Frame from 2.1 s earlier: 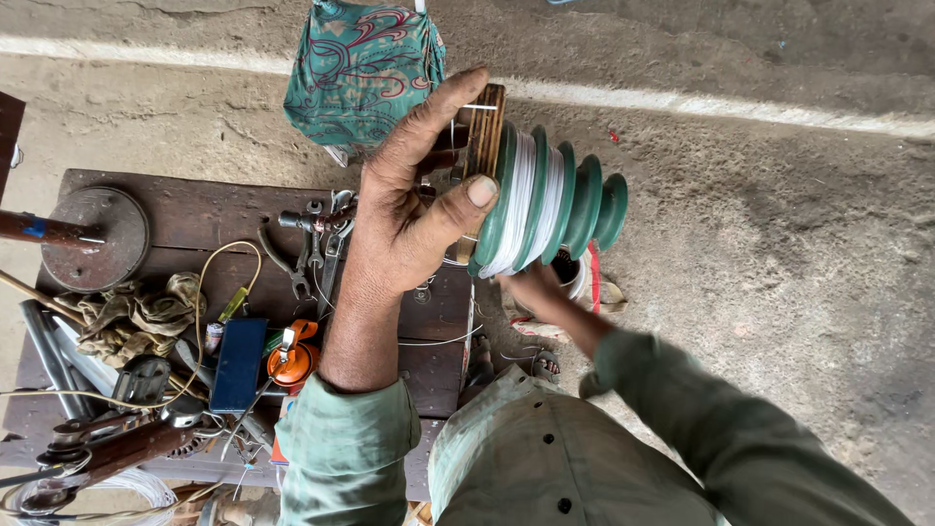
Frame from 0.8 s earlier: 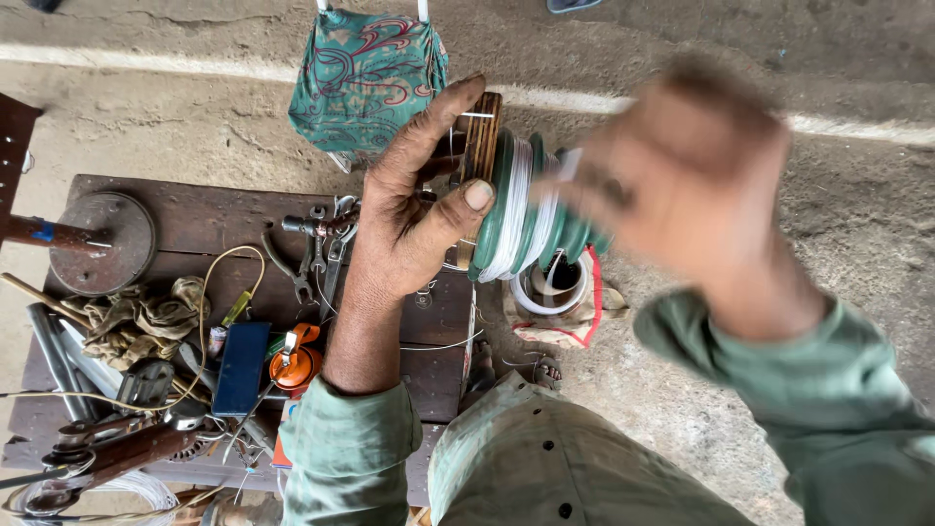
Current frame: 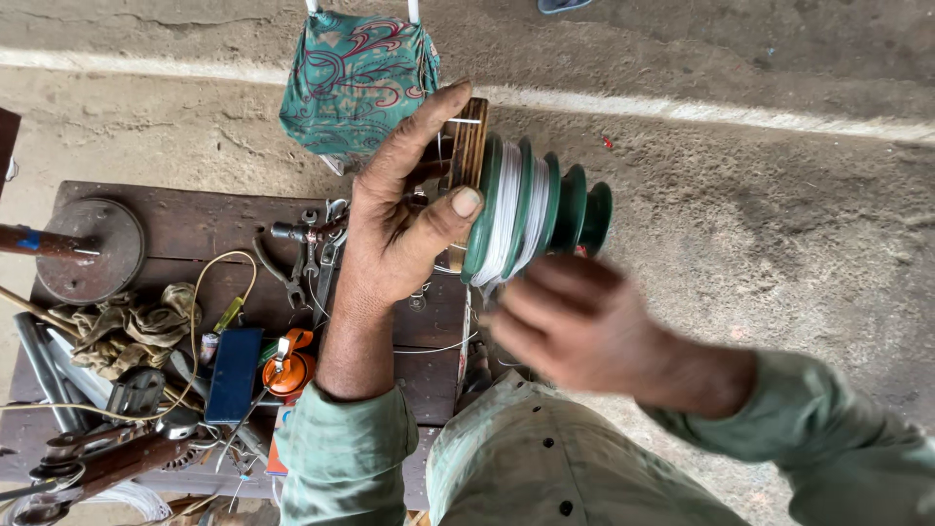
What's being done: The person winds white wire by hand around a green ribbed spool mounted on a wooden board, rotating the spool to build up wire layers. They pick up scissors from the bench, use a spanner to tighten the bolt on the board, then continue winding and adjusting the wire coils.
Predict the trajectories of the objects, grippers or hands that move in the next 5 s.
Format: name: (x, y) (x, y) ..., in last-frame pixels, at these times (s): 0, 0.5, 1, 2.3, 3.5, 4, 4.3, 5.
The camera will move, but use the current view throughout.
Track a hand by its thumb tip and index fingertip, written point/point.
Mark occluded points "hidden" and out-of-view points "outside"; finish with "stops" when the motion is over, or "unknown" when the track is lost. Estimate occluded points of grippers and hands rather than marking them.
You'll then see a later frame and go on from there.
right hand: (506, 317)/(525, 305) (493, 210)/(503, 224) (510, 312)/(535, 303) (517, 71)/(550, 76) (485, 257)/(488, 239) (515, 274)/(550, 260) (513, 140)/(528, 152) (527, 273)/(561, 281)

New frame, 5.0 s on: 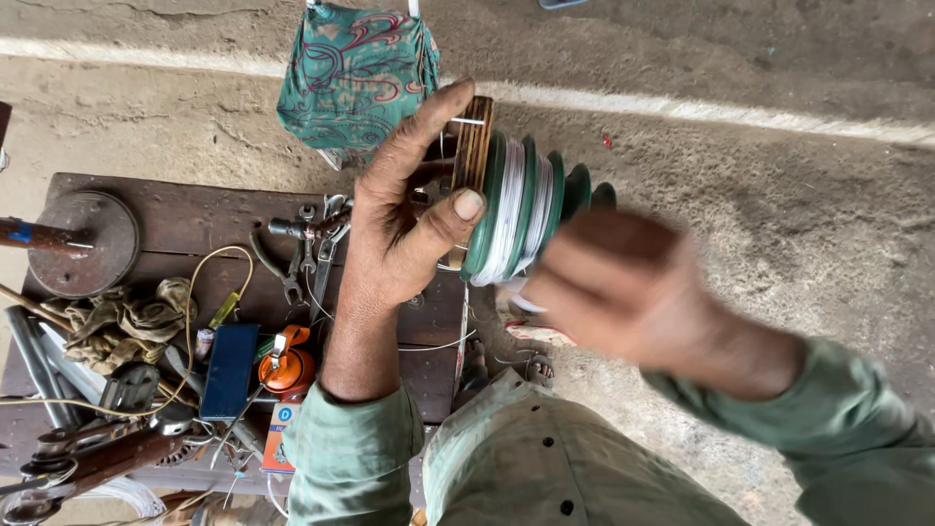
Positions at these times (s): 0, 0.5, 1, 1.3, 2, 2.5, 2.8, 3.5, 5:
long white winding wire: (520, 209) (527, 212) (516, 204) (502, 203) (504, 205) (503, 206) (503, 201) stops
short white wire piece: (465, 120) (468, 123) (423, 192) (393, 242) (421, 245) (409, 268) (406, 267) (444, 266) (435, 270)
left hand: (476, 201)/(452, 114) (484, 206)/(458, 114) (406, 194)/(410, 153) (391, 244)/(389, 225) (447, 257)/(439, 256) (432, 261)/(428, 255) (430, 255)/(424, 248) (464, 265)/(456, 258) (440, 265)/(444, 254)
right hand: (528, 272)/(563, 280) (498, 194)/(506, 187) (504, 235)/(505, 211) (524, 231)/(514, 210) (517, 281)/(503, 228) (508, 287)/(492, 237) (509, 279)/(497, 238) (495, 306)/(507, 260) (481, 286)/(479, 259)

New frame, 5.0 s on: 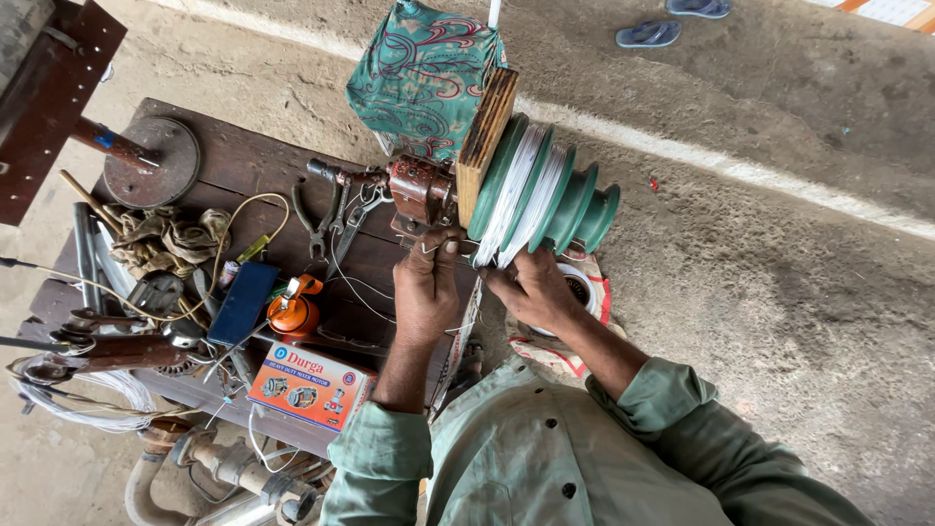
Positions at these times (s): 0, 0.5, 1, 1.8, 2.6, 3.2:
short white wire piece: (446, 245) (463, 247) (469, 251) (477, 259) (515, 270) (517, 269)
left hand: (451, 242)/(457, 233) (457, 251)/(466, 233) (471, 252)/(477, 242) (463, 263)/(464, 248) (502, 273)/(496, 258) (511, 272)/(508, 243)
right hand: (486, 275)/(490, 248) (503, 276)/(503, 243) (502, 276)/(506, 245) (493, 285)/(505, 247) (541, 279)/(546, 281) (552, 295)/(555, 257)

